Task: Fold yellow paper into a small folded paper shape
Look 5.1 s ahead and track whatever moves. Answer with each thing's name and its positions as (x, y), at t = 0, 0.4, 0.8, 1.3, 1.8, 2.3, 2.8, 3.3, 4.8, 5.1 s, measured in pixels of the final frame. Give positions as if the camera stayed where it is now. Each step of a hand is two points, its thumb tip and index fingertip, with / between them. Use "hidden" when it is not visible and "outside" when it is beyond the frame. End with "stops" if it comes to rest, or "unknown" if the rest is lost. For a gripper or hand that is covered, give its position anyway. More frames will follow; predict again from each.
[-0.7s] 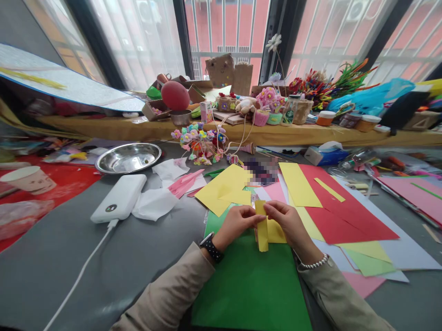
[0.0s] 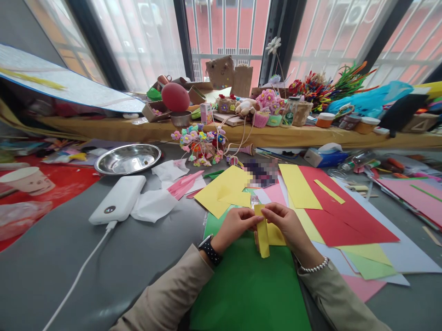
small folded yellow paper strip: (262, 231) (263, 231) (263, 232) (264, 225) (258, 215) (256, 212) (256, 211) (255, 209) (262, 223) (262, 224)
left hand: (264, 217)/(261, 225) (264, 219)/(261, 226) (264, 219)/(261, 226) (263, 218)/(260, 224) (257, 209)/(256, 215) (256, 207)/(254, 213) (255, 207)/(253, 213) (253, 206)/(252, 211) (261, 218)/(260, 222) (261, 216)/(260, 221)
right hand: (262, 211)/(262, 211) (262, 211)/(262, 212) (261, 211)/(262, 213) (264, 209)/(263, 209) (260, 213)/(256, 214) (259, 213)/(256, 214) (258, 215)/(256, 219) (258, 215)/(257, 220) (265, 210)/(264, 214) (265, 211)/(264, 214)

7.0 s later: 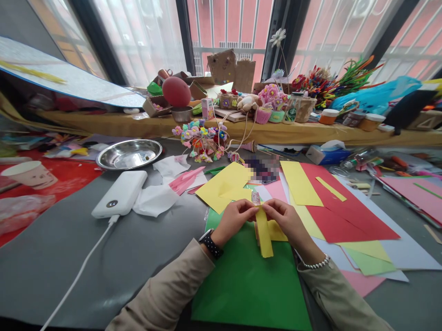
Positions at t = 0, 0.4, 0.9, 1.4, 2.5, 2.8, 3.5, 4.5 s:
small folded yellow paper strip: (264, 232) (263, 224) (263, 215) (262, 211) (257, 203) (252, 198) (257, 202) (260, 214)
right hand: (264, 206)/(263, 210) (262, 209)/(263, 214) (264, 207)/(263, 212) (263, 208)/(262, 211) (263, 207)/(262, 212) (263, 208)/(261, 211) (263, 208)/(264, 213) (264, 209)/(268, 221)

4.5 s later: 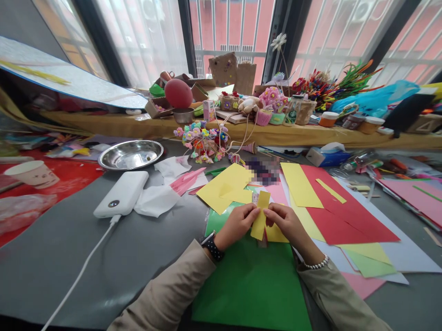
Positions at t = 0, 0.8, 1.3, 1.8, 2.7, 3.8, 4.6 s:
small folded yellow paper strip: (261, 215) (262, 199) (254, 203) (249, 198) (250, 201) (262, 213) (258, 214)
left hand: (260, 210)/(255, 221) (258, 204)/(257, 199) (261, 208)/(261, 212) (256, 201)/(254, 212) (249, 197)/(251, 198) (261, 210)/(263, 211) (260, 208)/(259, 212)
right hand: (265, 211)/(269, 223) (272, 201)/(272, 202) (262, 212)/(261, 214) (265, 208)/(264, 211) (264, 209)/(263, 214) (271, 204)/(272, 208) (272, 203)/(272, 208)

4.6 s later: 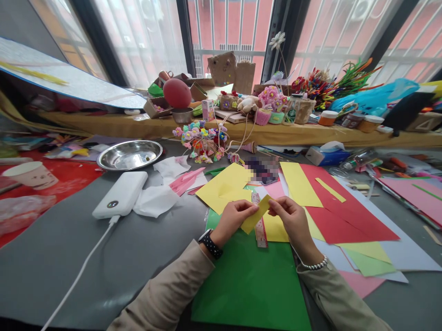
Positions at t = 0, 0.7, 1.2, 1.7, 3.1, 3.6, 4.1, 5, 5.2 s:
small folded yellow paper strip: (257, 214) (258, 214) (259, 212) (261, 217) (259, 214) (253, 207) (252, 200) (267, 222) (265, 223)
left hand: (259, 208)/(258, 212) (259, 209)/(258, 213) (259, 208)/(257, 214) (262, 210)/(258, 217) (258, 208)/(253, 212) (245, 196)/(242, 202) (243, 194)/(246, 193) (266, 219)/(271, 214) (264, 216)/(270, 213)
right hand: (271, 203)/(271, 207) (266, 208)/(265, 211) (263, 210)/(264, 215) (264, 208)/(265, 217) (262, 211)/(259, 213) (265, 208)/(263, 211) (270, 206)/(268, 209) stops

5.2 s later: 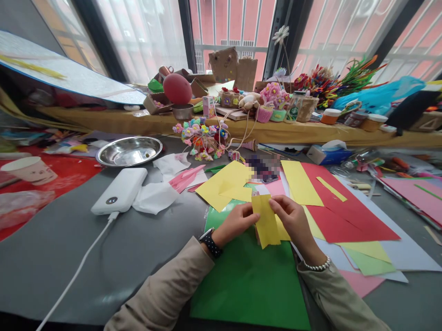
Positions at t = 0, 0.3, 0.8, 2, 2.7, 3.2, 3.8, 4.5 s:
small folded yellow paper strip: (266, 221) (268, 222) (259, 220) (256, 223) stops
left hand: (265, 214)/(271, 211) (265, 214)/(268, 217) (257, 203)/(254, 216) (260, 209)/(261, 215) (261, 211)/(258, 222) (260, 211)/(252, 224) (262, 212)/(250, 223) (262, 210)/(255, 222)
right hand: (272, 202)/(268, 203) (271, 202)/(269, 200) (269, 208)/(262, 198) (271, 201)/(262, 198) (267, 206)/(264, 205) stops

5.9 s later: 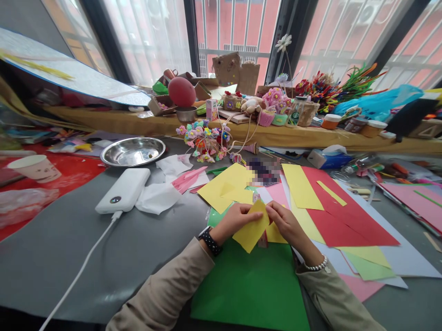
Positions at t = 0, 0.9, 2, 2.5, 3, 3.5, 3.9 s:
small folded yellow paper strip: (252, 227) (253, 232) (256, 204) (257, 204) (258, 203) (257, 190) (254, 191)
right hand: (267, 208)/(268, 219) (265, 211)/(269, 219) (272, 204)/(276, 210) (272, 204)/(277, 209) (275, 203)/(279, 208) (269, 204)/(268, 209) (261, 212)/(259, 216)

